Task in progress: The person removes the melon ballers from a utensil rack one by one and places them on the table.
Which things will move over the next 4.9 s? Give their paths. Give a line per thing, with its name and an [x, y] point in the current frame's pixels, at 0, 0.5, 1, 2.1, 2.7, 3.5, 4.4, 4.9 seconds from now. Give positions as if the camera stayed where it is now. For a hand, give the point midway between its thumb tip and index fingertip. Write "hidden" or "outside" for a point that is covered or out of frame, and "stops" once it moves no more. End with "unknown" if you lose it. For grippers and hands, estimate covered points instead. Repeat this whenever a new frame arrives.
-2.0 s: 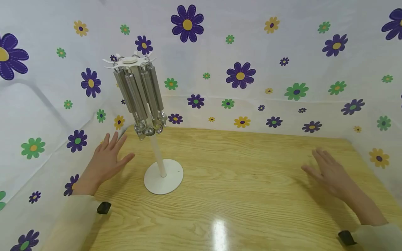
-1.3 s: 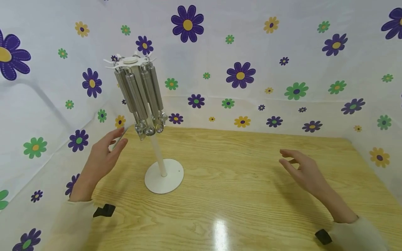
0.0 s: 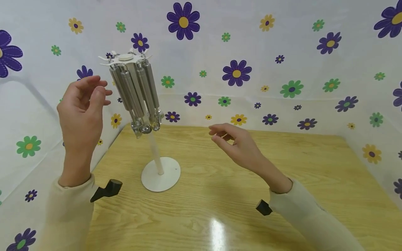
steel melon baller with round scoop: [134, 101] [134, 101] [134, 101] [132, 102] [138, 108] [141, 117] [164, 169] [166, 171]
left hand: [105, 84] [107, 66] [114, 64] [114, 64] [115, 66] [115, 63] stops
right hand: [212, 134] [184, 122] [158, 109] [134, 101] [134, 107] [137, 113] [162, 164] [165, 166]

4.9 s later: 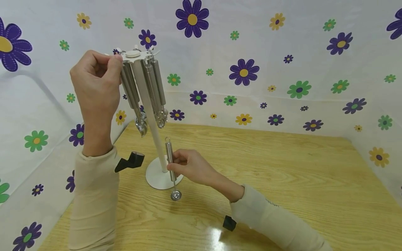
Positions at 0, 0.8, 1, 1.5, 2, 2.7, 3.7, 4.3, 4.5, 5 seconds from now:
steel melon baller with round scoop: [171, 169] [194, 165] [205, 165] [232, 165] [242, 166] [237, 168] [235, 170] stops
right hand: [170, 164] [193, 160] [203, 160] [229, 158] [239, 159] [235, 161] [233, 164] [233, 163] [236, 159] [236, 155]

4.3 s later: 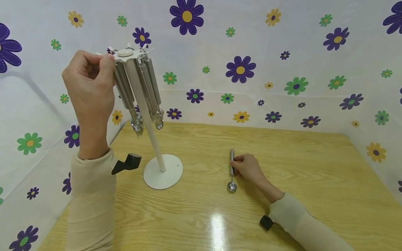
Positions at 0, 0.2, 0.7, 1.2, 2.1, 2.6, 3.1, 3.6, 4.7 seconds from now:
right hand: [231, 161] [234, 157] [234, 153] [235, 138] [244, 79] [227, 80] [187, 82] [157, 85] [143, 88]

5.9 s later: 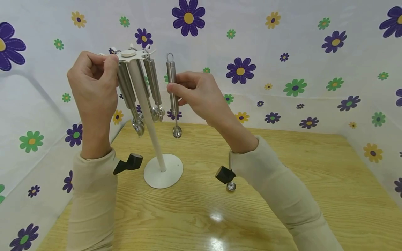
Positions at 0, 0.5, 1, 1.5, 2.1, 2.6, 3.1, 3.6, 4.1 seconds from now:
steel melon baller with oval scoop: [173, 96] [176, 113] [182, 139] [184, 159] [185, 161] [191, 162] [206, 162] [225, 161] [240, 162]
right hand: [171, 87] [174, 103] [181, 129] [183, 147] [184, 150] [190, 150] [205, 149] [224, 149] [238, 149]

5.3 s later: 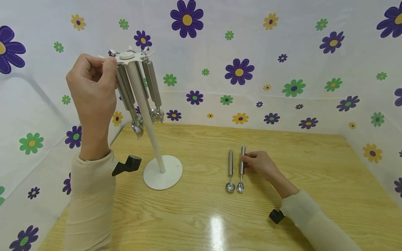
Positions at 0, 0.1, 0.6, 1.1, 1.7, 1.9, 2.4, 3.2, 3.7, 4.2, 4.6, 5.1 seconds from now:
right hand: [240, 157] [240, 158] [239, 161] [239, 161] [239, 161] [240, 160] [244, 153] [265, 84] [268, 72] [244, 73] [213, 73] [176, 76]

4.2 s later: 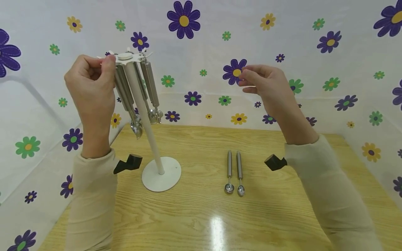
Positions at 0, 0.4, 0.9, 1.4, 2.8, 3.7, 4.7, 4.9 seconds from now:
steel melon baller with fluted scoop: [153, 91] [153, 91] [153, 91] [151, 91] [161, 90] [187, 93] [192, 142] [193, 153]
right hand: [241, 73] [210, 74] [173, 78] [154, 79] [157, 82] [183, 83] [190, 131] [190, 141]

